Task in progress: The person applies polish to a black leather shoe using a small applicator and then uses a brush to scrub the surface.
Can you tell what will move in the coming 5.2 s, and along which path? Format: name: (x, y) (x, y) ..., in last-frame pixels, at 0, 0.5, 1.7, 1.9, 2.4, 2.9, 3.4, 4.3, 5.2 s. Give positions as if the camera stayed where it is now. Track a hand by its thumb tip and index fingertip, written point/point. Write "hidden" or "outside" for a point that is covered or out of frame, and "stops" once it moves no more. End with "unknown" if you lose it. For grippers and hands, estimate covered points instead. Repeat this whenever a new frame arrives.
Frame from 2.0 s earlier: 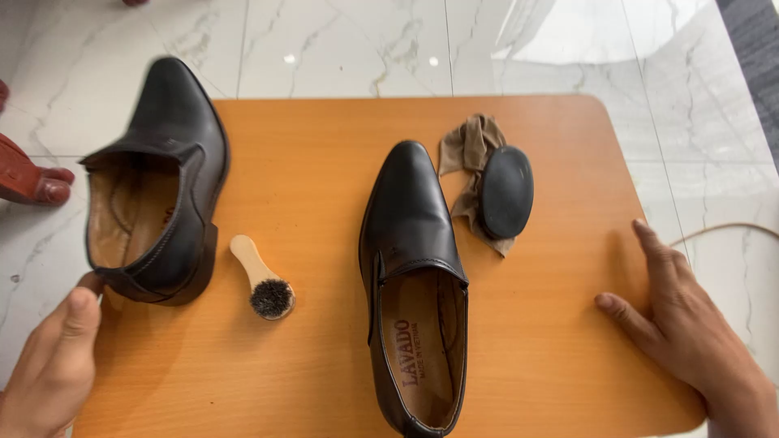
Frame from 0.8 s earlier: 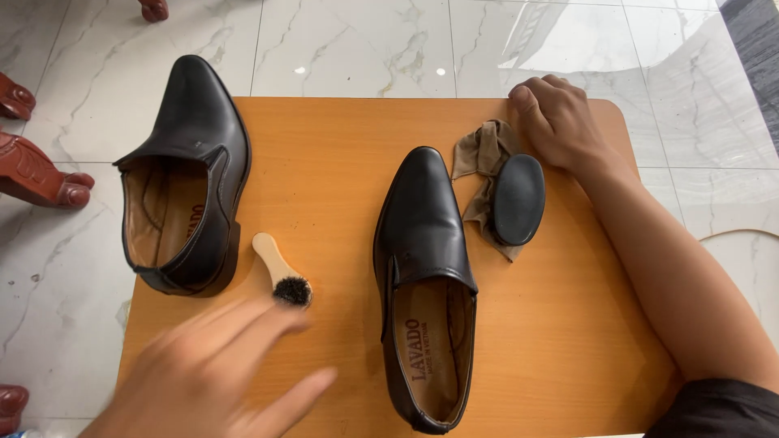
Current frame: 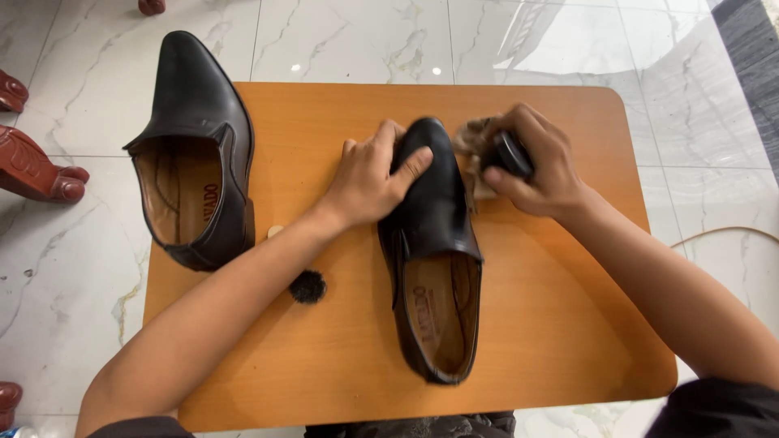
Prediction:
black leather loafer: (432, 249) (415, 216) (390, 202) (388, 202) (381, 208) (385, 204) (374, 191) (378, 191) (370, 189)
black oval shoe brush: (509, 156) (457, 150) (425, 139) (429, 99) (409, 164) (423, 115) (425, 127) (418, 119) (422, 115)
crumpled brown cloth: (476, 148) (441, 118) (512, 132) stops
left hand: (429, 157)/(404, 145) (406, 120)/(389, 114) (383, 105)/(379, 119) (384, 110)/(392, 106) (382, 113)/(396, 103) (384, 111)/(395, 97) (353, 88)/(367, 97) (377, 90)/(366, 91) (355, 77)/(356, 91)
right hand: (484, 172)/(494, 134) (448, 168)/(455, 123) (428, 154)/(421, 99) (431, 112)/(438, 52) (417, 170)/(406, 123) (427, 124)/(428, 85) (435, 135)/(437, 88) (420, 129)/(427, 91) (420, 123)/(428, 93)

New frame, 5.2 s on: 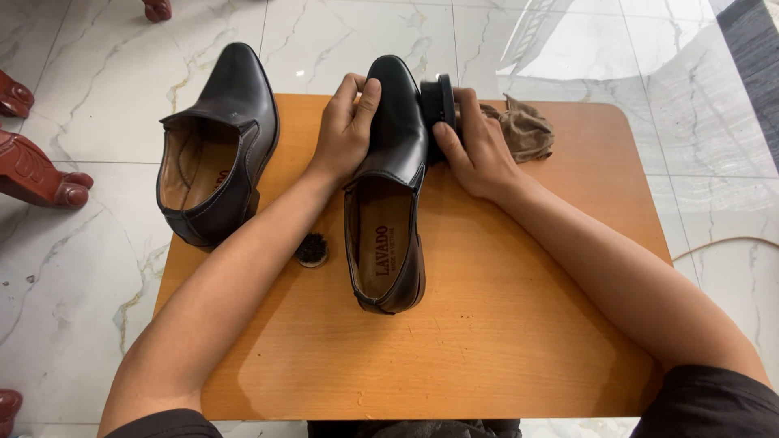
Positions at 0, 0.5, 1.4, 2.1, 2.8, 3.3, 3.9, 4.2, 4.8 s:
black leather loafer: (387, 183) (400, 191) (398, 190) (395, 188) (400, 195) (388, 161) (396, 161) (393, 169) (401, 171)
black oval shoe brush: (439, 112) (437, 109) (433, 114) (430, 117) (443, 134) (433, 178) (440, 159) (438, 155) (405, 207)
left hand: (377, 80)/(377, 94) (393, 115)/(383, 100) (397, 116)/(386, 99) (397, 141)/(384, 100) (401, 185)/(411, 127) (390, 142)/(402, 113) (402, 151)/(409, 130) (400, 148)/(412, 121) (405, 159)/(416, 136)
right hand: (436, 124)/(445, 97) (439, 114)/(442, 94) (434, 126)/(443, 96) (431, 127)/(437, 103) (445, 141)/(453, 118) (422, 209)/(435, 145) (431, 185)/(441, 129) (428, 193)/(421, 122) (381, 277)/(369, 211)

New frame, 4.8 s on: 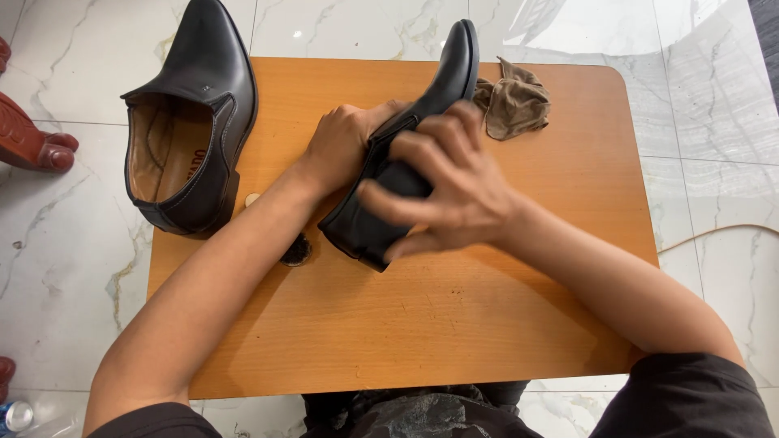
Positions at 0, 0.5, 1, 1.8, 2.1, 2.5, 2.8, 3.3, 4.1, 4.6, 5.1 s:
black leather loafer: (396, 148) (398, 143) (409, 133) (400, 128) (394, 139) (379, 158) (382, 161) (372, 167) (401, 126) (392, 140) (392, 139)
black oval shoe brush: (399, 189) (372, 230) (368, 231) (375, 210) (384, 190) (397, 153) (404, 120) (398, 163) (380, 214) (389, 194) (391, 201)
left hand: (400, 135)/(411, 110) (398, 132)/(412, 113) (399, 148)/(410, 114) (395, 127)/(404, 111) (394, 126)/(402, 109) (388, 128)/(393, 119) (386, 130)/(388, 120) (385, 127)/(399, 107) stops
right hand: (375, 261)/(362, 194) (364, 283)/(350, 231) (363, 276)/(351, 223) (366, 256)/(356, 195) (368, 232)/(369, 176) (365, 196)/(376, 142) (373, 170)/(390, 97) (377, 192)/(385, 146) (364, 253)/(368, 208) (372, 223)/(377, 176) (376, 239)/(382, 197)

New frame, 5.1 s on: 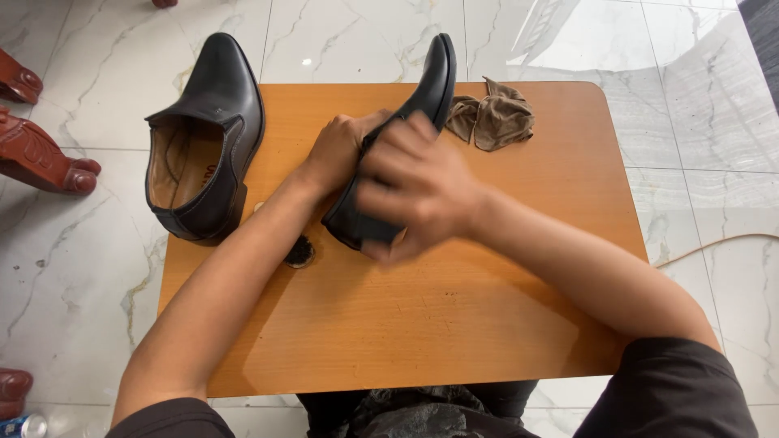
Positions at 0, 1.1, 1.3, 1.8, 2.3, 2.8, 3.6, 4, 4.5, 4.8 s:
black leather loafer: (387, 146) (377, 161) (383, 148) (390, 155) (401, 152) (417, 176) stops
black oval shoe brush: (382, 201) (387, 158) (378, 176) (480, 76) (447, 102) (429, 104) stops
left hand: (385, 136)/(398, 116) (381, 132)/(393, 117) (380, 131)/(394, 118) (378, 133)/(383, 116) (366, 109)/(364, 72) (390, 121)/(396, 91) (394, 133)/(397, 87) (390, 141)/(397, 87) stops
right hand: (369, 236)/(374, 197) (346, 201)/(380, 147) (339, 225)/(372, 174) (509, 29)/(481, 62) (449, 77)/(451, 86) (435, 86)/(437, 89) stops

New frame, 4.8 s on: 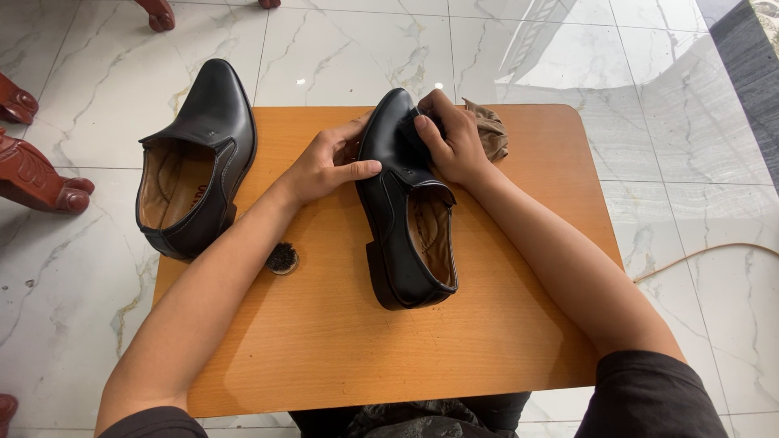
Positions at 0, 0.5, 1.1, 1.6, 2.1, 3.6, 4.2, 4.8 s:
black leather loafer: (403, 201) (413, 207) (399, 210) (400, 210) (396, 207) (378, 206) stops
black oval shoe brush: (416, 131) (414, 129) (438, 117) (423, 117) (417, 127) (405, 130) stops
left hand: (378, 170)/(385, 113) (386, 180)/(381, 88) (373, 184)/(386, 94) (374, 183)/(386, 96) (374, 179)/(384, 95) (363, 168)/(384, 84) stops
right hand: (416, 117)/(423, 117) (421, 115)/(420, 114) (422, 112)/(441, 108) (405, 129)/(442, 115) (414, 132)/(437, 128) (406, 138)/(405, 108) (409, 137)/(413, 100) (401, 145)/(422, 102)

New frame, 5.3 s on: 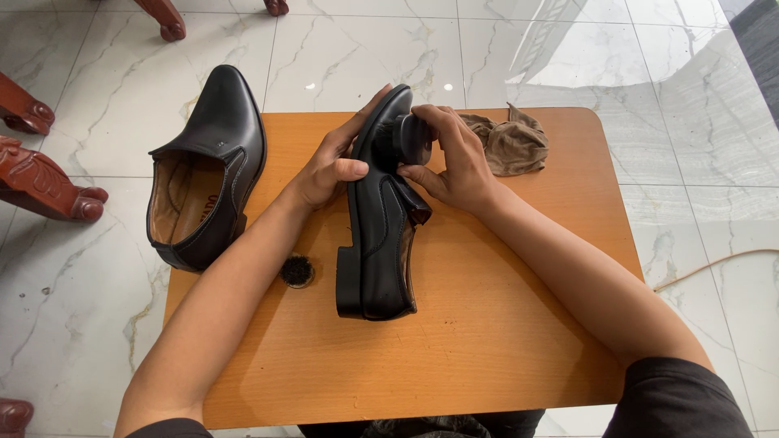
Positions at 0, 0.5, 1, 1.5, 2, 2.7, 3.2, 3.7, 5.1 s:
black oval shoe brush: (408, 139) (408, 117) (414, 113) (412, 119) (417, 117) (413, 126) (405, 130) (418, 116) (413, 124)
right hand: (395, 170)/(416, 110) (398, 143)/(420, 90) (401, 140)/(426, 88) (399, 148)/(421, 92) (404, 141)/(425, 89) (405, 147)/(421, 100) (405, 148)/(411, 97) (402, 143)/(423, 77) (400, 159)/(415, 89)

